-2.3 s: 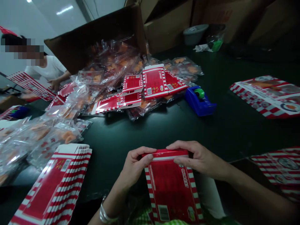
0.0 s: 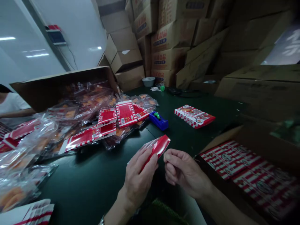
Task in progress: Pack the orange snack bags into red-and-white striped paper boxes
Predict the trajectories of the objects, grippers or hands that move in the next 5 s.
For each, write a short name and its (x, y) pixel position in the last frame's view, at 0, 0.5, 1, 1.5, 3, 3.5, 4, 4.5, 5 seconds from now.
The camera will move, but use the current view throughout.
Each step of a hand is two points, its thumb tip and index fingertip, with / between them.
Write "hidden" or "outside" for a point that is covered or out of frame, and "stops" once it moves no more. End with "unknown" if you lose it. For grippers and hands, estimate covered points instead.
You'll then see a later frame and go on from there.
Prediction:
red-and-white striped paper box: (154, 150) (140, 158) (153, 170) (165, 182) hidden hidden hidden (184, 114) (184, 114)
red-and-white striped paper box: (104, 131) (104, 131) (104, 131) (104, 131) (140, 161) (144, 159) (146, 157) (154, 165) (159, 152)
clear bag of orange snacks: hidden hidden hidden hidden outside outside outside (96, 201) (91, 215)
left hand: (153, 162)/(159, 155) (151, 171)/(157, 164) (146, 187)/(152, 181) (171, 175)/(177, 166) (124, 168)/(133, 160) (22, 179)/(20, 175) outside (99, 177)/(95, 170) (99, 184)/(96, 177)
right hand: (165, 154)/(167, 162) (158, 157)/(155, 165) (167, 151)/(171, 150) (173, 159)/(164, 159) unknown

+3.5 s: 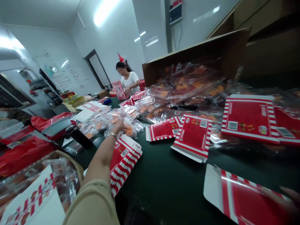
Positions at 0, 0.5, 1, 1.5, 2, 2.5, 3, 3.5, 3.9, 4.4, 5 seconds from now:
red-and-white striped paper box: (271, 216) (270, 212) outside outside outside (242, 223) (232, 209) (223, 208) (231, 217) (281, 218) outside
clear bag of orange snacks: (126, 127) (127, 107) (199, 211) (179, 204) (188, 207) (204, 224) (200, 207) (204, 200) outside hidden hidden
left hand: (135, 124)/(134, 121) (129, 102)/(127, 102) (186, 170)/(178, 156) (178, 172)/(174, 162) (182, 178)/(176, 167) (196, 195)/(204, 186) (189, 177)/(189, 174) (181, 190)/(164, 169) (191, 203)/(177, 189) (275, 218)/(274, 196) (212, 215)/(213, 198)

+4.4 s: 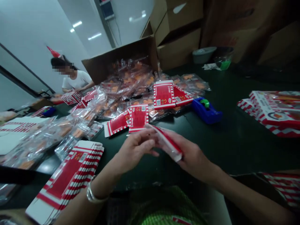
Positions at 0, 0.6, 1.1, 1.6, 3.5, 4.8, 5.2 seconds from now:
red-and-white striped paper box: (165, 142) (171, 190) (173, 199) (171, 202) (174, 175) (174, 158) (194, 165)
left hand: (153, 142)/(156, 133) (150, 163)/(151, 153) (151, 160)/(151, 155) (161, 165)/(159, 164) (155, 156)/(158, 158) (163, 151)/(163, 143) (189, 180)/(196, 174)
right hand: (172, 153)/(168, 132) (176, 163)/(176, 148) (179, 161)/(179, 156) (173, 164)/(174, 165) (213, 106)/(212, 107) unknown

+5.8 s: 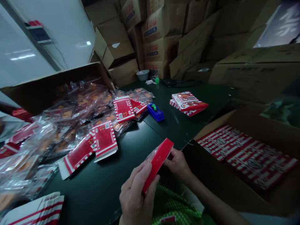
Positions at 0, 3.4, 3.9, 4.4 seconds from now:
red-and-white striped paper box: (105, 140) hidden (145, 163) (139, 164)
clear bag of orange snacks: hidden outside (95, 199) (107, 219)
left hand: (153, 178)/(153, 167) outside (95, 177)/(100, 166) (101, 188)/(107, 174)

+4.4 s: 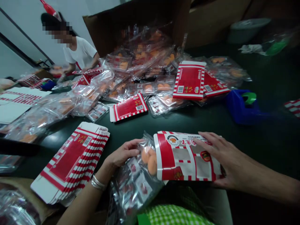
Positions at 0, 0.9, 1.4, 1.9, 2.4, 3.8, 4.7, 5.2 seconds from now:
red-and-white striped paper box: (187, 156) (179, 160) (181, 158) (186, 148) (193, 175) (214, 218) (215, 219) (207, 182)
clear bag of orange snacks: (140, 178) (150, 167) (165, 157) hidden hidden hidden hidden hidden
left hand: (141, 151)/(146, 140) (148, 150)/(151, 147) (148, 159)/(145, 159) (165, 141)/(165, 137) (167, 152)/(160, 131) (196, 166)/(188, 167) (186, 163)/(193, 166) (195, 156)/(192, 157)
right hand: (212, 173)/(194, 140) (202, 171)/(187, 141) (202, 178)/(189, 141) (184, 156)/(174, 141) (201, 154)/(204, 131) (223, 177)/(230, 183) (240, 184)/(227, 177) (261, 116)/(278, 111)

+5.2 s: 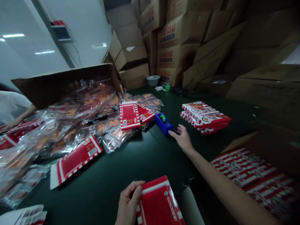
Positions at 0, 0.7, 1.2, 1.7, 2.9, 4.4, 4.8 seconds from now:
red-and-white striped paper box: (157, 205) (153, 190) (154, 191) (144, 188) (160, 193) hidden hidden
red-and-white striped paper box: (76, 160) (76, 160) (76, 160) (76, 160) (76, 160) (80, 158) (82, 167)
left hand: (141, 182)/(145, 184) (136, 175)/(141, 175) (135, 174)/(140, 174) (130, 168)/(132, 164) (146, 222)/(155, 217) (67, 155)/(65, 151) (69, 144)/(68, 141)
right hand: (168, 130)/(174, 124) (168, 119)/(168, 121) (167, 128)/(165, 130) (166, 125)/(166, 128) (175, 176)/(179, 179) (126, 164)/(121, 158) (90, 167)/(82, 150)

